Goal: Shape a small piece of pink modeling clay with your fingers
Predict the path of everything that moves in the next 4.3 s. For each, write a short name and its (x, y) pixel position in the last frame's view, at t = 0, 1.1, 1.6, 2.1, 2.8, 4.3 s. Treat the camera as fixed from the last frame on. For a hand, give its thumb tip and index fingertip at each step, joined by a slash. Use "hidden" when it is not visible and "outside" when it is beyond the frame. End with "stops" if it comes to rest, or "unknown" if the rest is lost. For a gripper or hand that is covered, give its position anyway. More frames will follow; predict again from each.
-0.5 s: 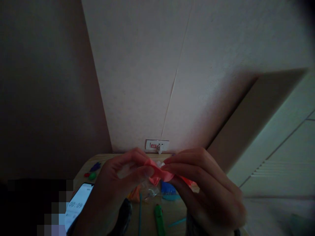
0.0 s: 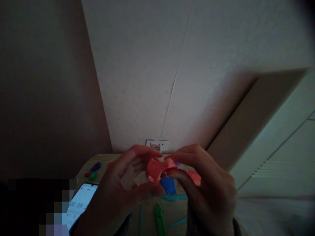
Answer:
small piece of pink modeling clay: (158, 169) (157, 170) (160, 173) (161, 174) (167, 170) (164, 171)
left hand: (166, 183)/(159, 160) (159, 169)/(153, 152) (158, 172)/(168, 168) unknown
right hand: (169, 169)/(166, 166) (151, 196)/(147, 149) (156, 186)/(149, 152) (161, 186)/(157, 166) (176, 177)/(172, 188) (169, 169)/(169, 193)

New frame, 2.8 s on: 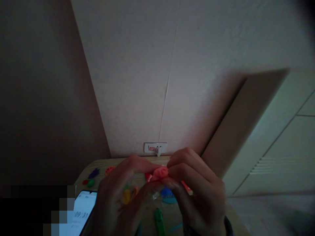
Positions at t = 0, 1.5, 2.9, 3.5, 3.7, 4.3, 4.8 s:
small piece of pink modeling clay: (160, 173) (158, 175) (154, 168) (155, 164) (156, 164) (156, 173) (157, 169)
left hand: (161, 180)/(159, 181) (163, 179)/(161, 182) (147, 173)/(153, 163) (150, 172)/(158, 155) (153, 174)/(159, 154) (158, 176)/(163, 164) (148, 173)/(160, 161)
right hand: (167, 180)/(165, 191) (162, 172)/(165, 197) (157, 173)/(161, 187) (159, 170)/(160, 184) (159, 169)/(158, 183) (160, 175)/(164, 192) (157, 171)/(161, 189)

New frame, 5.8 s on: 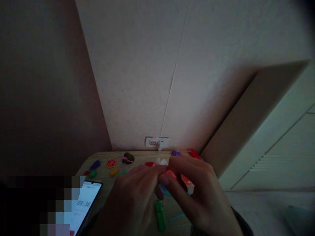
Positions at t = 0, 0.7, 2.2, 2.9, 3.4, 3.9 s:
small piece of pink modeling clay: (169, 175) (173, 170) (177, 187) (170, 169) (162, 172) hidden
left hand: (155, 180)/(172, 179) (165, 173)/(166, 181) (180, 199)/(180, 210) (165, 166)/(164, 195) (168, 182)/(176, 178) unknown
right hand: (157, 173)/(167, 191) (188, 168)/(183, 192) (178, 186)/(186, 214) (191, 171)/(185, 192) (164, 164)/(184, 182) (177, 152)/(182, 172)

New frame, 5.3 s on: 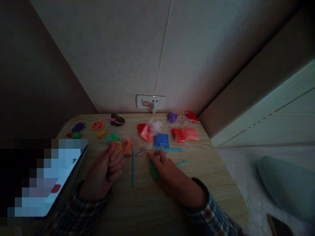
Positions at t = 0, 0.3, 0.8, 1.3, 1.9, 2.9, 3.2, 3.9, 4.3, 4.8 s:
small piece of pink modeling clay: hidden (124, 157) hidden hidden (124, 155) (123, 153) (121, 155) (126, 154) (125, 159) (140, 165)
left hand: (117, 142)/(113, 160) (126, 151)/(129, 144) (127, 153)/(127, 148) (127, 151)/(128, 152) (131, 155)/(135, 153) (130, 152)/(132, 149) (127, 152)/(129, 155) (131, 152)/(132, 151) (133, 159)/(128, 157) (142, 163)/(147, 161)

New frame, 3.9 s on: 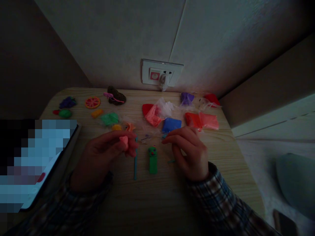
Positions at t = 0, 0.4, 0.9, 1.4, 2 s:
small piece of pink modeling clay: (124, 142) (123, 150) (143, 158) (143, 168) (143, 170)
left hand: (130, 141)/(133, 139) (134, 150)/(127, 146) (147, 156)/(153, 153) (147, 164)/(147, 172) (148, 172)/(143, 176)
right hand: (174, 141)/(163, 145) (174, 141)/(163, 145) (147, 173)/(145, 144) (143, 175)/(140, 156) (142, 178)/(138, 156)

